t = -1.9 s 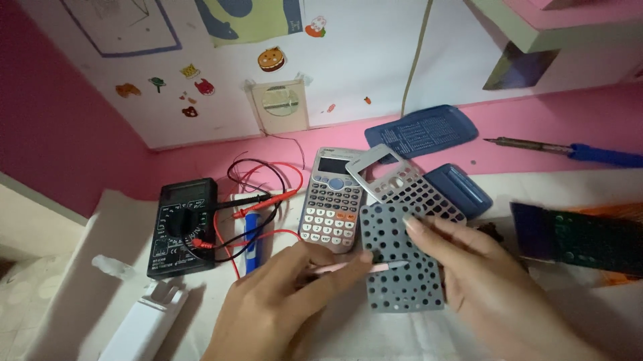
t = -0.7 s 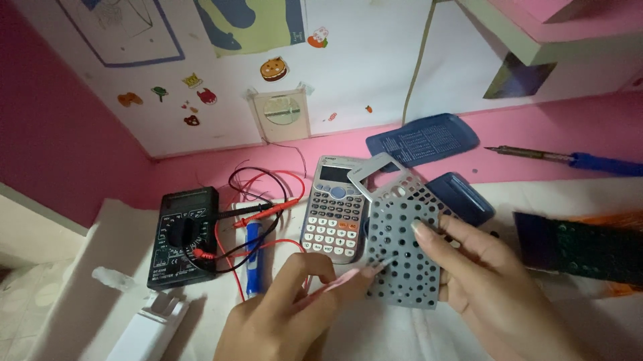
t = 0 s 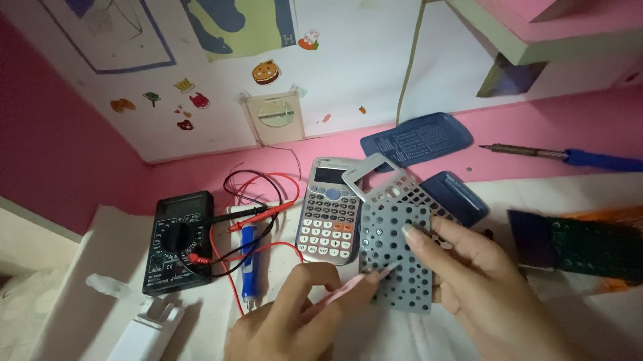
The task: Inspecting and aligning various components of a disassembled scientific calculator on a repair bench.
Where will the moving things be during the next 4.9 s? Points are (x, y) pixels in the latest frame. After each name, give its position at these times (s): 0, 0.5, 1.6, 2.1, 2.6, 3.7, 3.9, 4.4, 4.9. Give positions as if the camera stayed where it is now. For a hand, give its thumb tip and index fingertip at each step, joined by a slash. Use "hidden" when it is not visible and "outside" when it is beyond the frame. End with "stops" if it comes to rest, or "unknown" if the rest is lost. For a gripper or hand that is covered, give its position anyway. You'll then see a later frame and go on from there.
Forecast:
gray rubber keypad membrane: (396, 257) (396, 258) (391, 251) (384, 253) (381, 248) (394, 260) (418, 250) (431, 260) (412, 252)
pink cleaning pen: (342, 293) (341, 293) (373, 276) (369, 272) (320, 261) (330, 326) stops
white cleaning brush: (145, 337) (145, 337) (145, 337) (145, 337) (145, 337) (136, 349) (209, 313) (393, 282) (356, 263)
left hand: (300, 297)/(371, 269) (298, 295)/(371, 266) (345, 288)/(362, 268) (348, 285)/(355, 261) (320, 270)/(321, 246) (176, 360)/(129, 326) (257, 322)/(230, 264) (399, 315)/(416, 244) (378, 286)/(382, 230)
right hand: (412, 235)/(412, 235) (395, 215)/(392, 217) (419, 235)/(419, 236) (417, 248)/(417, 247) (395, 202)/(393, 188) (406, 249)/(395, 218) (419, 240)/(416, 228) (439, 215)/(392, 217) (436, 196)/(397, 193)

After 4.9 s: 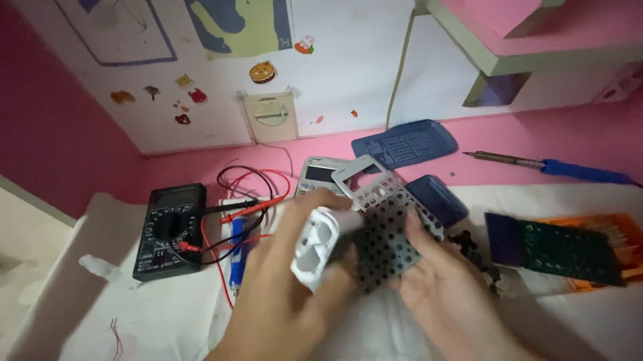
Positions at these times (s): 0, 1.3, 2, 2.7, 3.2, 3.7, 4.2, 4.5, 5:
gray rubber keypad membrane: (387, 244) (402, 227) (397, 231) (381, 250) (375, 253) (366, 249) (375, 276) (380, 280) (374, 241)
white cleaning brush: (328, 243) (350, 265) (330, 262) (313, 236) (260, 198) (232, 194) (309, 237) (318, 255) (267, 211)
left hand: (351, 269)/(357, 218) (357, 277)/(363, 225) (360, 264)/(346, 218) (350, 248)/(331, 212) (295, 201)/(276, 187) (267, 191)/(261, 199) (355, 250)/(341, 218) (363, 266)/(351, 221) (314, 224)/(297, 189)
right hand: (410, 192)/(376, 190) (412, 213)/(392, 207) (407, 217)/(384, 215) (408, 211)/(362, 198) (390, 238)/(382, 226) (381, 265)/(352, 227) (367, 264)/(345, 228) (358, 270)/(335, 233) (401, 235)/(405, 215)

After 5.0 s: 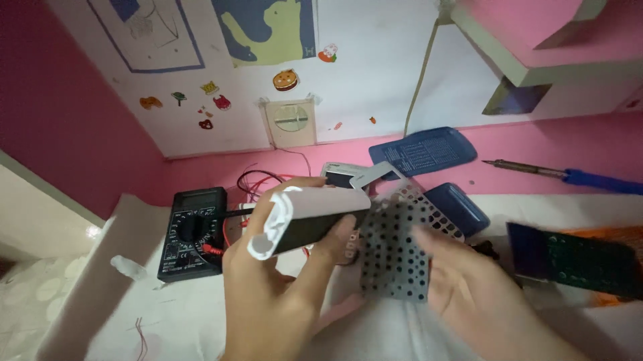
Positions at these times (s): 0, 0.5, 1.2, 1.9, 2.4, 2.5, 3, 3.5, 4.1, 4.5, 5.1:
gray rubber keypad membrane: (396, 248) (423, 228) (409, 236) (412, 233) (403, 224) (413, 246) (414, 238) (403, 241) (401, 243) (398, 252) (403, 228)
white cleaning brush: (311, 218) (293, 211) (342, 235) (315, 238) (368, 265) (343, 246) (358, 261) (336, 247) (319, 246) (326, 232) (276, 197)
left hand: (345, 230)/(327, 196) (318, 205)/(314, 202) (376, 248)/(347, 220) (353, 241)/(327, 204) (374, 270)/(373, 224) (378, 256)/(364, 216) (386, 261)/(371, 220) (362, 258)/(339, 228) (346, 256)/(331, 221) (353, 241)/(344, 225) (305, 204)/(290, 202)
right hand: (423, 243)/(428, 223) (387, 174)/(409, 176) (426, 240)/(418, 233) (410, 204)/(394, 181) (418, 231)/(399, 204) (421, 249)/(403, 221) (402, 238)/(378, 204) (406, 263)/(385, 228) (407, 260)/(403, 250) (400, 266)/(374, 229) (421, 244)/(395, 208)

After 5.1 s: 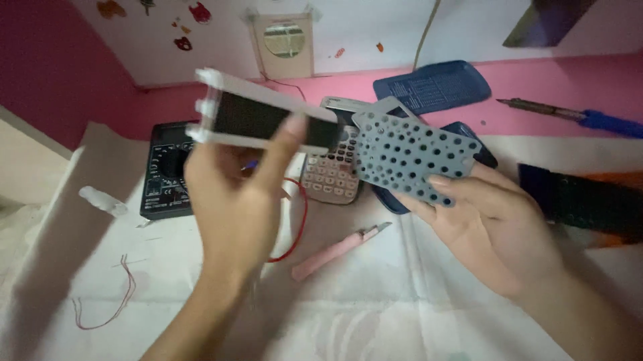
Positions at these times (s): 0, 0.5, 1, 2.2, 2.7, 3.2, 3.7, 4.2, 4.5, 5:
gray rubber keypad membrane: (415, 158) (415, 179) (412, 174) (409, 164) (418, 174) (412, 167) (409, 163) (413, 168) (406, 162) (413, 168)
white cleaning brush: (266, 115) (326, 158) (309, 161) (323, 163) (346, 172) (353, 176) (352, 188) (366, 194) (390, 216) (340, 172)
left hand: (303, 123)/(283, 124) (358, 165)/(343, 145) (354, 176)/(332, 148) (356, 171)/(329, 131) (386, 181)/(359, 136) (385, 198)/(366, 149) (386, 197)/(366, 153) (380, 212)/(385, 162) (409, 213)/(399, 167) (382, 184)/(360, 139)
right hand: (435, 176)/(408, 135) (424, 177)/(394, 145) (414, 176)/(384, 140) (447, 147)/(408, 123) (442, 154)/(388, 137) (444, 150)/(392, 131) (447, 148)/(398, 133) (447, 157)/(406, 149) (449, 150)/(398, 135) (451, 149)/(396, 136)

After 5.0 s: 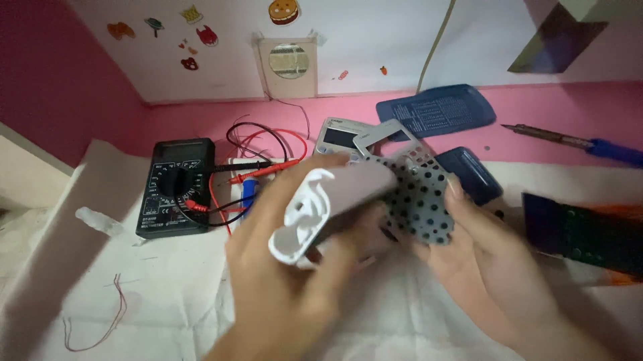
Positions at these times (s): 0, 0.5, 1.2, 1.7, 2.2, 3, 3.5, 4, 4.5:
gray rubber keypad membrane: (412, 199) (418, 203) (400, 195) (362, 153) (446, 214) (414, 231) (411, 243) (419, 236) (415, 239)
white cleaning brush: (334, 208) (351, 212) (296, 176) (337, 185) (366, 230) (324, 234) stops
small clear spray bottle: (98, 221) (98, 221) (98, 221) (98, 221) (98, 221) (98, 221) (182, 213) (379, 236) (265, 186)
left hand: (377, 219)/(356, 173) (384, 231)/(367, 180) (286, 147)/(304, 160) (375, 211)/(369, 185) (405, 247)/(408, 210) (95, 221)/(30, 198) (180, 233)/(229, 205) (429, 226)/(381, 255) (284, 208)/(277, 203)
right hand: (450, 182)/(395, 164) (448, 184)/(399, 159) (449, 172)/(417, 159) (470, 165)/(395, 165) (441, 195)/(403, 174) (406, 197)/(373, 188) (432, 189)/(361, 205) (450, 184)/(396, 190) (462, 176)/(369, 187)

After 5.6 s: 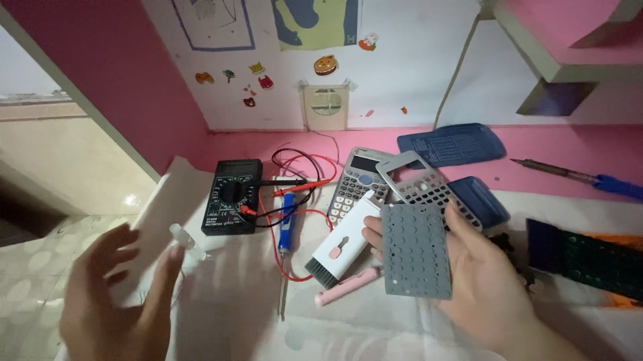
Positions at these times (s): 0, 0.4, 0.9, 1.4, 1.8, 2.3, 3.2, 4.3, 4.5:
gray rubber keypad membrane: (416, 251) (415, 249) (433, 233) (410, 257) (431, 257) (415, 253) (421, 227) (417, 239) (419, 233)
white cleaning brush: (345, 241) (345, 241) (344, 238) (342, 206) (392, 251) (366, 225) (348, 214) (344, 213) (353, 219)
left hand: (179, 247)/(129, 228) (307, 253)/(301, 240) (349, 240)/(328, 251) (385, 221)/(381, 206) (423, 264)/(423, 244) (399, 241)/(390, 218) (387, 230)/(380, 223) (391, 233)/(385, 230) (396, 232)/(381, 219)
right hand: (451, 200)/(382, 213) (452, 200)/(382, 212) (462, 189)/(405, 193) (437, 218)/(418, 194) (435, 210)/(382, 214) (435, 212)/(397, 201) (443, 203)/(407, 187) (432, 220)/(392, 214) (442, 216)/(408, 200)

